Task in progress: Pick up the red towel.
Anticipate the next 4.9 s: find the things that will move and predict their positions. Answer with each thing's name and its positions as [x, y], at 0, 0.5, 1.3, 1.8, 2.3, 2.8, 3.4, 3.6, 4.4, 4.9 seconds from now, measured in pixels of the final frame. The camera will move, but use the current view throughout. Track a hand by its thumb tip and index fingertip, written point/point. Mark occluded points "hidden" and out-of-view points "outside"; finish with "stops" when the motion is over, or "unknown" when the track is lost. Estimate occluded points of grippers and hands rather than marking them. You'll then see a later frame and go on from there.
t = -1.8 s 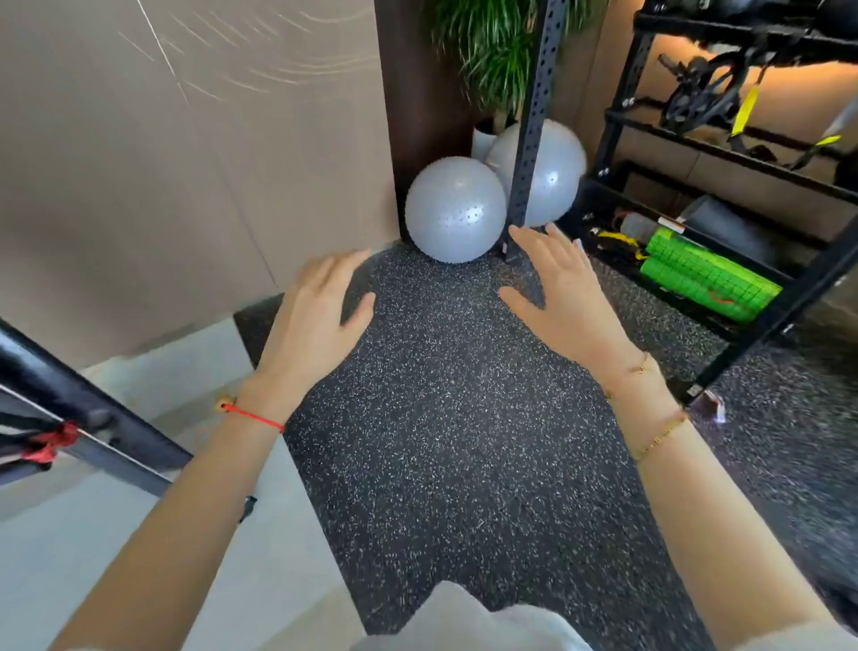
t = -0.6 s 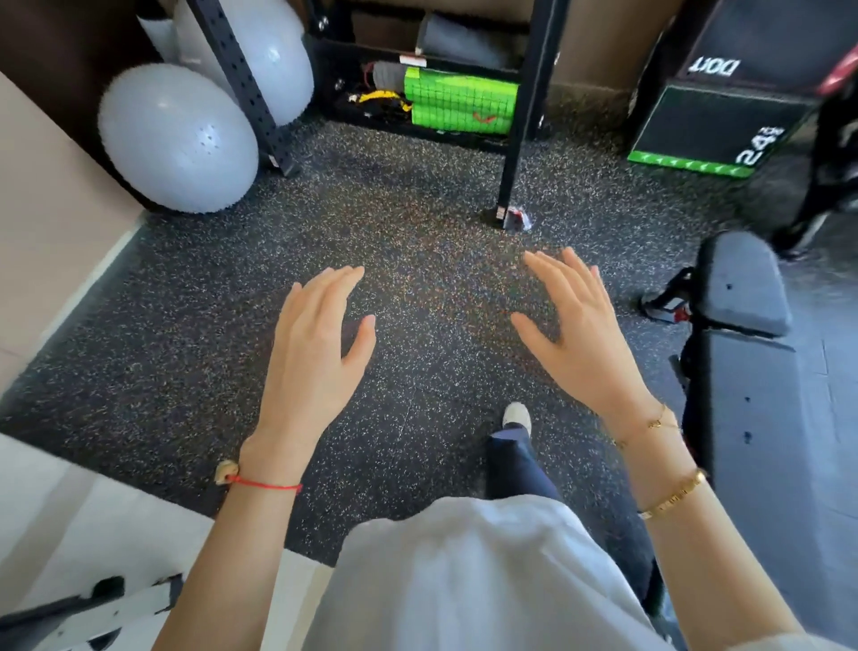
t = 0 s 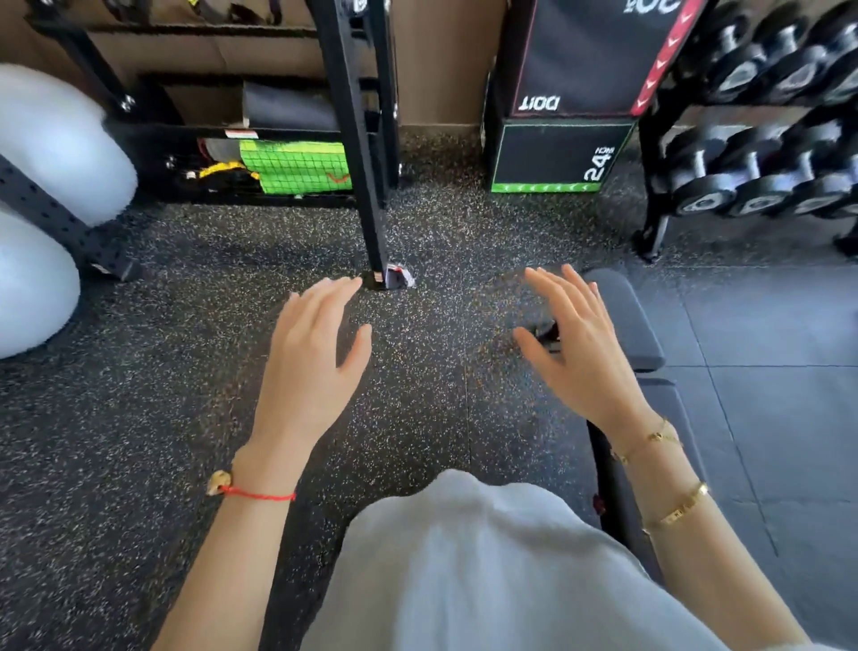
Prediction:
left hand: [362, 324]/[355, 280] [438, 169]/[437, 140] [441, 16]/outside outside outside outside outside outside outside outside
right hand: [520, 327]/[533, 270] [555, 200]/[571, 161] [530, 39]/[547, 12] [538, 9]/outside outside outside outside outside outside outside

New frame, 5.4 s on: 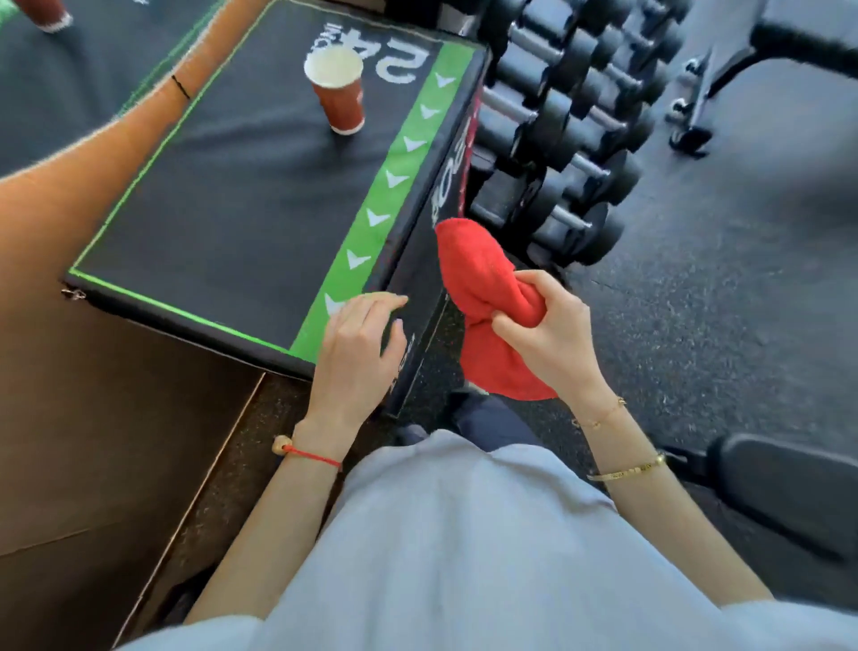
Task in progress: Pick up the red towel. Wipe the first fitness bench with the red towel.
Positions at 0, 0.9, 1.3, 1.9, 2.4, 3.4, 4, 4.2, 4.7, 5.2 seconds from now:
red towel: [488, 306] outside outside outside outside [833, 518] [831, 518] [831, 533] [822, 531] [820, 525]
left hand: [392, 323]/[400, 302] [849, 569]/outside outside outside [850, 541]/[855, 525] [759, 491]/[761, 475] [762, 487]/[764, 471] [760, 486]/[764, 470] stops
right hand: [498, 319]/[503, 283] outside outside outside outside [798, 503]/[812, 481] [802, 506]/[813, 484] [812, 524]/[819, 503] [806, 522]/[812, 501] [802, 515]/[807, 493]

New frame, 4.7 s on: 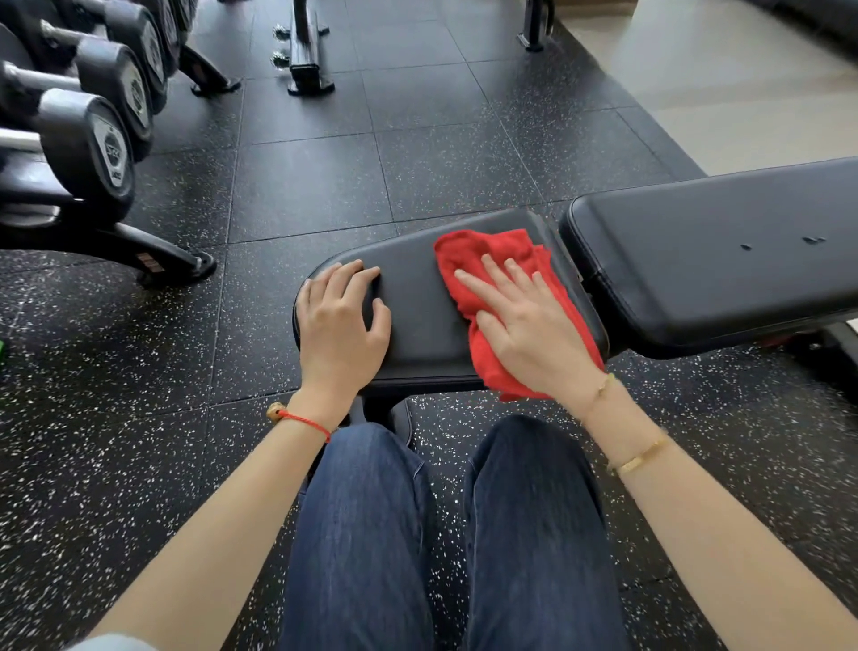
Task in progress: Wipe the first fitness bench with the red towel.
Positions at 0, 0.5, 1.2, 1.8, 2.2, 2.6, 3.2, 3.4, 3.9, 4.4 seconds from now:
red towel: [512, 309] [506, 302] [506, 300] [515, 275] [512, 316] [536, 271] [457, 280] [466, 325] [423, 336] [519, 313]
left hand: [375, 301]/[372, 272] [370, 302]/[370, 274] [358, 305]/[356, 276] [357, 306]/[356, 275] [359, 306]/[356, 276] [361, 306]/[358, 277] [356, 305]/[356, 277] [322, 328]/[322, 297] [315, 318]/[313, 283] [398, 301]/[395, 275]
right hand: [483, 312]/[465, 269] [473, 305]/[453, 263] [475, 303]/[454, 262] [485, 274]/[472, 234] [478, 321]/[461, 274] [521, 267]/[512, 227] [425, 287]/[404, 244] [436, 335]/[409, 292] [393, 349]/[365, 303] [494, 316]/[472, 272]

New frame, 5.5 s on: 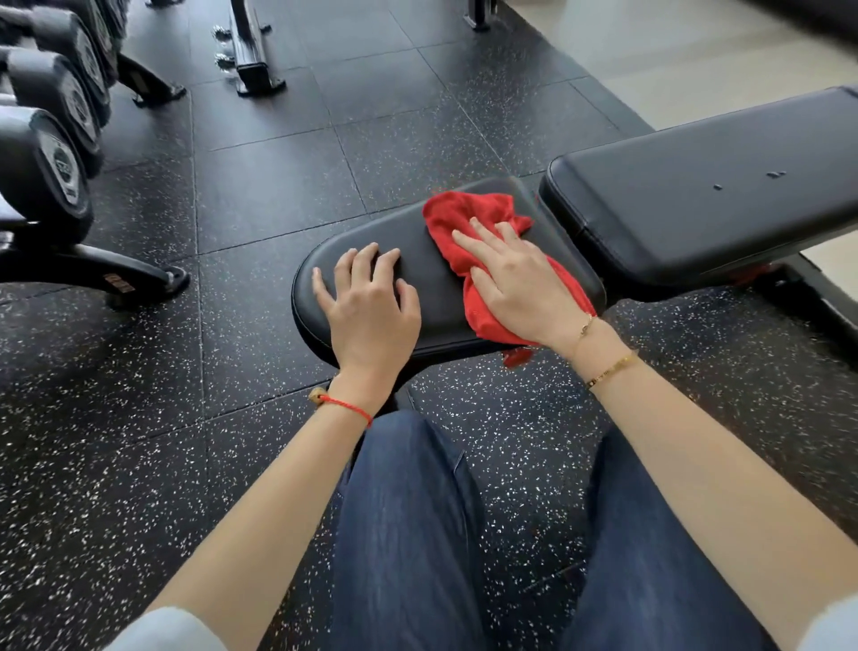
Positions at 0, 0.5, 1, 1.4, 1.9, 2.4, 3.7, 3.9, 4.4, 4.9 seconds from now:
red towel: [501, 266] [649, 223] [632, 211] [647, 183] [656, 184] [684, 182] [640, 191] [684, 230] [680, 189] [724, 183]
left hand: [397, 282]/[392, 253] [572, 248]/[564, 221] [581, 246]/[558, 222] [576, 245]/[557, 226] [577, 245]/[560, 232] [575, 251]/[559, 231] [569, 252]/[551, 228] [570, 251]/[552, 227] [573, 251]/[556, 229] [658, 204]/[636, 178]
right hand: [476, 266]/[459, 228] [638, 229]/[622, 193] [607, 222]/[585, 184] [626, 189]/[606, 152] [635, 190]/[615, 154] [662, 188]/[641, 152] [619, 201]/[594, 167] [667, 247]/[636, 213] [659, 198]/[635, 162] [698, 187]/[682, 150]

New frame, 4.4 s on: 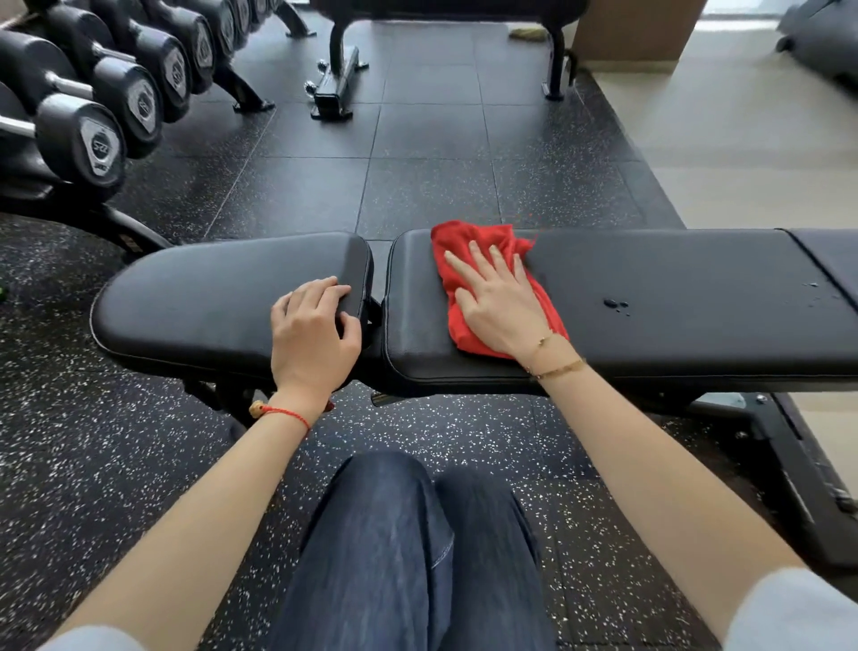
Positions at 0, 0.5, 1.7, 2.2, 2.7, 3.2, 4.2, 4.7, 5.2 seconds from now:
red towel: [492, 287] [546, 294] [561, 280] [605, 273] [666, 306] [641, 295] [602, 311] [594, 286] [611, 259]
left hand: [341, 315]/[342, 291] [427, 294]/[423, 263] [476, 314]/[469, 282] [474, 312]/[471, 282] [484, 314]/[475, 283] [501, 316]/[479, 284] stops
right hand: [463, 290]/[453, 250] [512, 290]/[512, 250] [538, 277]/[537, 239] [581, 272]/[574, 235] [642, 304]/[626, 263] [619, 295]/[602, 256] [578, 320]/[553, 281] [567, 293]/[548, 253] [583, 264]/[571, 227]

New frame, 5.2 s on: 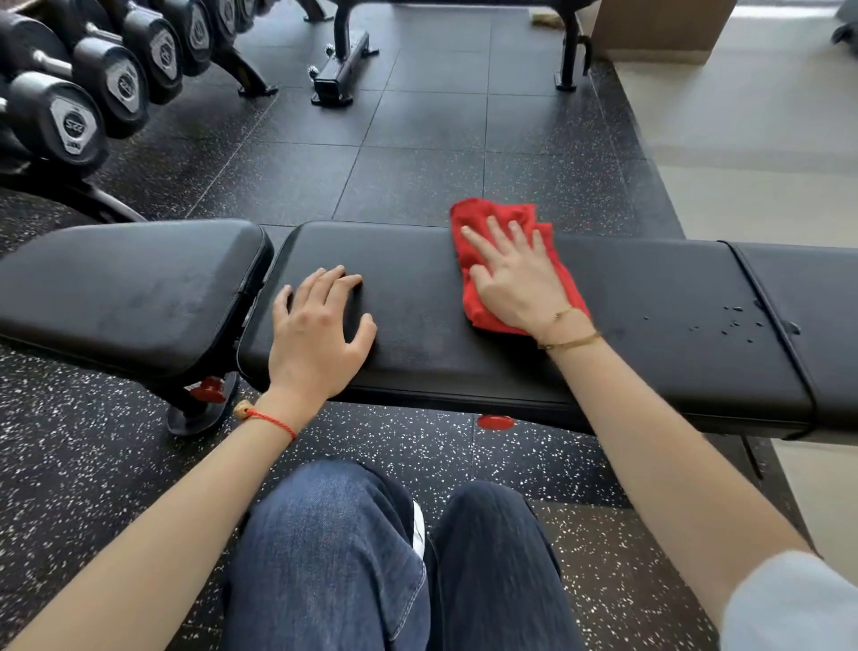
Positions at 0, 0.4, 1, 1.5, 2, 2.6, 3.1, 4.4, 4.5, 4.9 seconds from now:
red towel: [509, 263] [550, 297] [536, 280] [481, 327] [480, 296] [586, 300] [649, 282] [672, 352] [675, 370] [663, 293]
left hand: [365, 315]/[352, 281] [362, 315]/[352, 280] [360, 315]/[351, 280] [359, 316]/[352, 281] [361, 316]/[352, 281] [501, 310]/[502, 273] [518, 330]/[512, 295] stops
right hand: [476, 266]/[470, 225] [519, 299]/[507, 256] [514, 278]/[501, 238] [456, 335]/[433, 290] [449, 301]/[438, 254] [559, 299]/[554, 252] [618, 279]/[621, 238] [640, 346]/[635, 294] [647, 365]/[636, 311] [629, 287]/[629, 244]

